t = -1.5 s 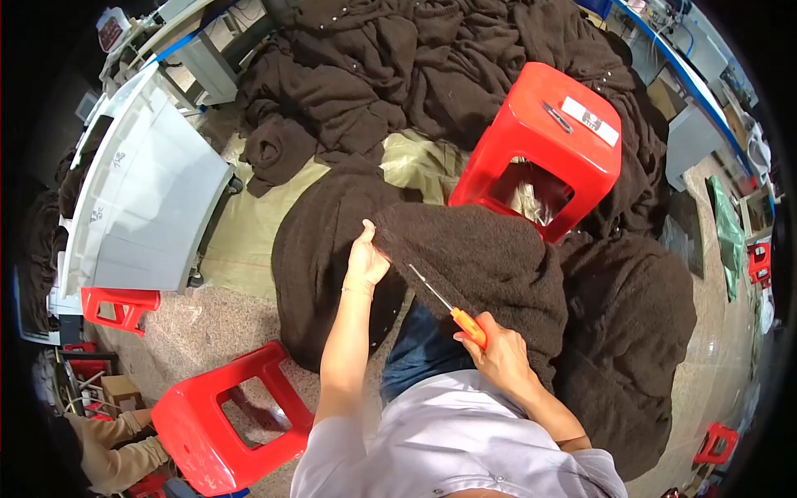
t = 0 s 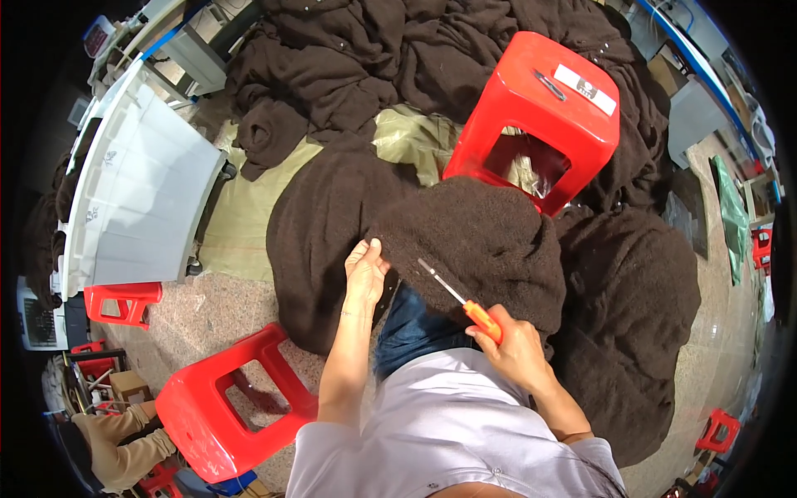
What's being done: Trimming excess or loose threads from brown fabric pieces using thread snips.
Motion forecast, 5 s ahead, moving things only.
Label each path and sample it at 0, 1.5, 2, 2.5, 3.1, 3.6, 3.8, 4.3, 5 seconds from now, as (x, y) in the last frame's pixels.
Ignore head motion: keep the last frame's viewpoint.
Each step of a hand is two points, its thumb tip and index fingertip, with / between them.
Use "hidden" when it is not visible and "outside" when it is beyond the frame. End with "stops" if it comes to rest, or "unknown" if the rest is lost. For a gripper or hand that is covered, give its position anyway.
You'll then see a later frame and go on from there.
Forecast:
orange air blow gun with metal nozzle: (474, 312) (612, 294) (550, 329) (558, 348) (568, 251) (485, 332) (465, 337) (456, 330) (451, 317)
brown knit cardigan: (473, 249) (439, 273) (493, 259) (529, 263) (490, 247) (448, 298) (436, 296) (422, 291) (422, 297)
left hand: (376, 241)/(379, 239) (225, 195)/(241, 181) (382, 237)/(382, 253) (435, 283)/(435, 276) (387, 222)/(410, 227) (405, 249)/(406, 245) (402, 258)/(404, 256) (399, 248)/(403, 250) (49, 363)/(49, 370)
right hand: (470, 333)/(488, 325) (596, 304)/(596, 301) (529, 367)/(562, 325) (549, 376)/(555, 351) (561, 269)/(575, 240) (475, 354)/(479, 332) (466, 355)/(466, 334) (455, 347)/(456, 329) (449, 334)/(453, 321)

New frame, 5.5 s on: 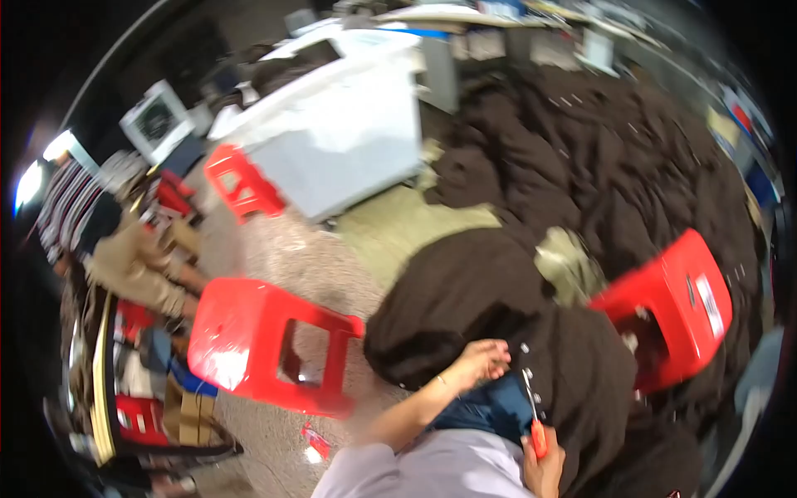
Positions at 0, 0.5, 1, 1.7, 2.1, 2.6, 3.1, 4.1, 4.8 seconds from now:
orange air blow gun with metal nozzle: (537, 431) (538, 428) (531, 420) (534, 441) (534, 434) (547, 447) (538, 454) (588, 452) (655, 406)
brown knit cardigan: (579, 386) (600, 376) (604, 376) (599, 383) (594, 384) (593, 386) (587, 389) (585, 379) (622, 246)
left hand: (501, 349)/(504, 347) (521, 349)/(524, 343) (519, 344)/(518, 348) (518, 352)/(519, 363) (516, 360)/(518, 365) (526, 388)/(523, 392) (519, 366)/(519, 375) (512, 375)/(504, 386) (609, 51)/(608, 62)
right hand: (525, 439)/(535, 429) (529, 437)/(542, 429) (523, 428)/(534, 427) (526, 449)/(538, 449) (528, 441)/(539, 445) (538, 454)/(550, 451) (531, 464)/(542, 463) (573, 456)/(580, 457) (662, 355)/(676, 332)

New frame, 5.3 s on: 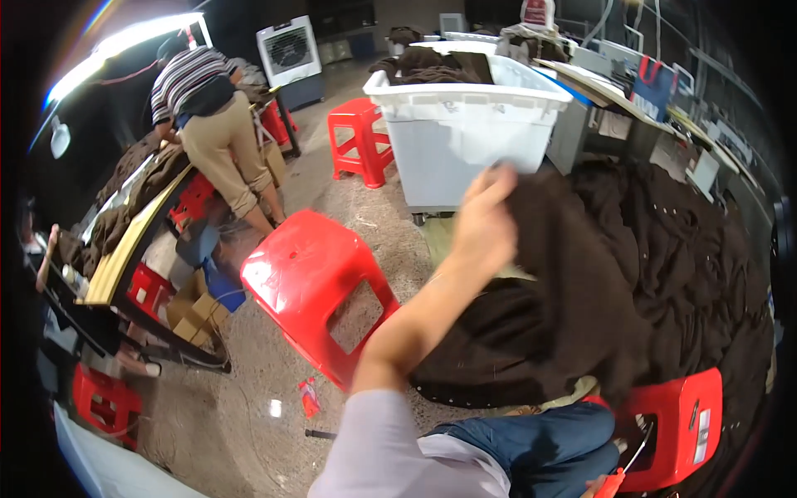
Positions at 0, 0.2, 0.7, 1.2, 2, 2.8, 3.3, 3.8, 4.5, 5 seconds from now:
orange air blow gun with metal nozzle: (614, 479) (595, 476) (554, 488) outside outside (597, 481) (535, 465) (557, 446) (551, 453) (556, 454)
brown knit cardigan: (567, 293) (508, 334) (565, 323) stops
brown knit cardigan: outside outside outside outside outside (637, 462) (577, 432) (576, 446) (569, 449) (568, 447)
left hand: (505, 177)/(508, 172) (395, 314)/(399, 311) (459, 386)/(460, 370) (545, 449)/(568, 432) outside (675, 319)/(676, 331) (582, 347)/(585, 356) (572, 365)/(577, 367) (559, 381)/(563, 384) (559, 380)/(561, 391)
right hand: (593, 485)/(609, 479) (585, 476)/(596, 469) (545, 488)/(555, 488) outside outside (577, 497)/(585, 482) (521, 479)/(537, 466) (549, 452)/(555, 459) (545, 459)/(554, 463) (548, 459)/(554, 465)

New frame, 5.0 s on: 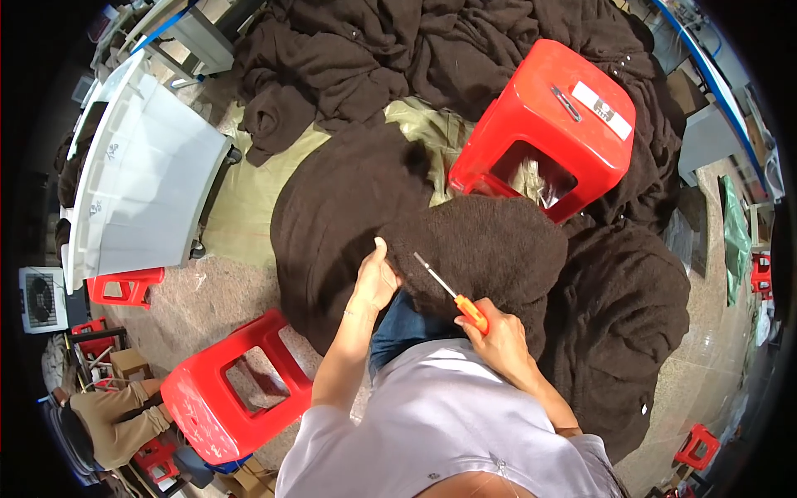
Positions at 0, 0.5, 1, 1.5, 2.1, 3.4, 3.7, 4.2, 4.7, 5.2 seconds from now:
orange air blow gun with metal nozzle: (464, 306) (470, 328) (574, 298) (542, 305) (512, 292) (504, 326) (474, 309) (517, 334) (498, 331) (522, 348)
brown knit cardigan: (479, 259) (478, 262) (459, 261) (433, 245) (433, 248) (482, 255) (487, 256) (488, 257) (491, 257) (501, 258)
left hand: (390, 241)/(406, 240) (389, 258)/(404, 255) (342, 266)/(348, 257) (294, 203)/(303, 221) (373, 238)/(390, 233) (432, 260)/(430, 257) (424, 259)/(426, 261) (441, 258)/(443, 266) (439, 259)/(438, 262) (473, 270)/(477, 280)
right hand: (461, 321)/(476, 313) (470, 343)/(485, 335) (560, 307)/(565, 302) (511, 333)/(544, 300) (514, 313)/(524, 288) (502, 340)/(513, 327) (471, 323)/(487, 316) (507, 343)/(521, 337) (493, 342)/(509, 340) (515, 357)/(529, 356)

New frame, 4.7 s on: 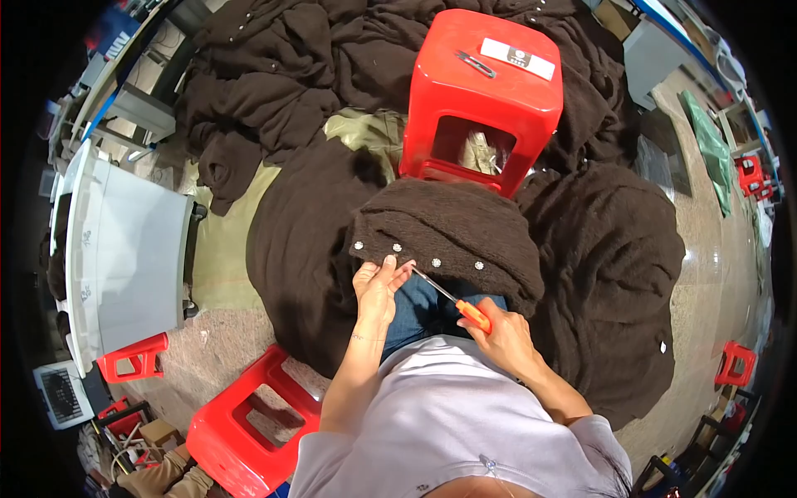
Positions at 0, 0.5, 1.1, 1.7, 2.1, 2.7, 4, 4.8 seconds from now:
orange air blow gun with metal nozzle: (467, 310) (499, 321) (521, 320) (543, 297) (537, 288) (538, 261) (576, 275) (504, 354)
brown knit cardigan: (442, 239) (446, 236) (441, 233) (447, 254) (432, 240) (252, 219) (308, 249) (308, 249)
brown knit cardigan: (605, 280) (605, 280) (605, 280) (605, 280) (605, 280) (605, 280) (605, 280) (634, 304)
left hand: (391, 255)/(392, 258) (428, 256)/(436, 265) (459, 243)/(453, 241) (379, 268)/(385, 284) (269, 141)/(276, 138) (153, 395)/(156, 367) (433, 266)/(434, 264) (558, 151)/(565, 156)
right hand: (465, 323)/(482, 316) (493, 332)/(509, 327) (514, 331)/(530, 329) (527, 301)/(538, 302) (526, 293)/(528, 293) (533, 272)/(546, 256) (575, 293)/(591, 275) (503, 370)/(502, 345)

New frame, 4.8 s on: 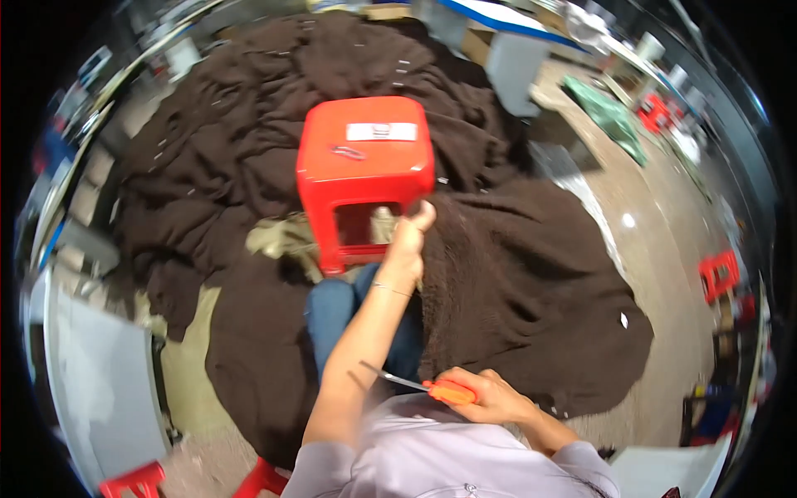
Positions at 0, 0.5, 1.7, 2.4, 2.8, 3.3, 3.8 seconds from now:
orange air blow gun with metal nozzle: (441, 391) (337, 406) hidden (444, 250) (394, 404) (412, 358) (468, 383)
brown knit cardigan: (529, 299) (347, 314) (303, 351) (342, 281) (365, 317) (368, 329) (368, 330)
left hand: (421, 204)/(434, 204) (292, 358)/(296, 353) (292, 372)/(289, 372) (199, 258)/(205, 254) (267, 290)/(272, 286) (296, 336)/(303, 329) (299, 332)/(308, 327)
right hand: (446, 405)/(435, 384) (355, 417)/(342, 405) (358, 348)/(338, 332) (428, 270)/(427, 242) (406, 419)/(400, 389) (419, 375)/(411, 342) (459, 401)/(466, 369)

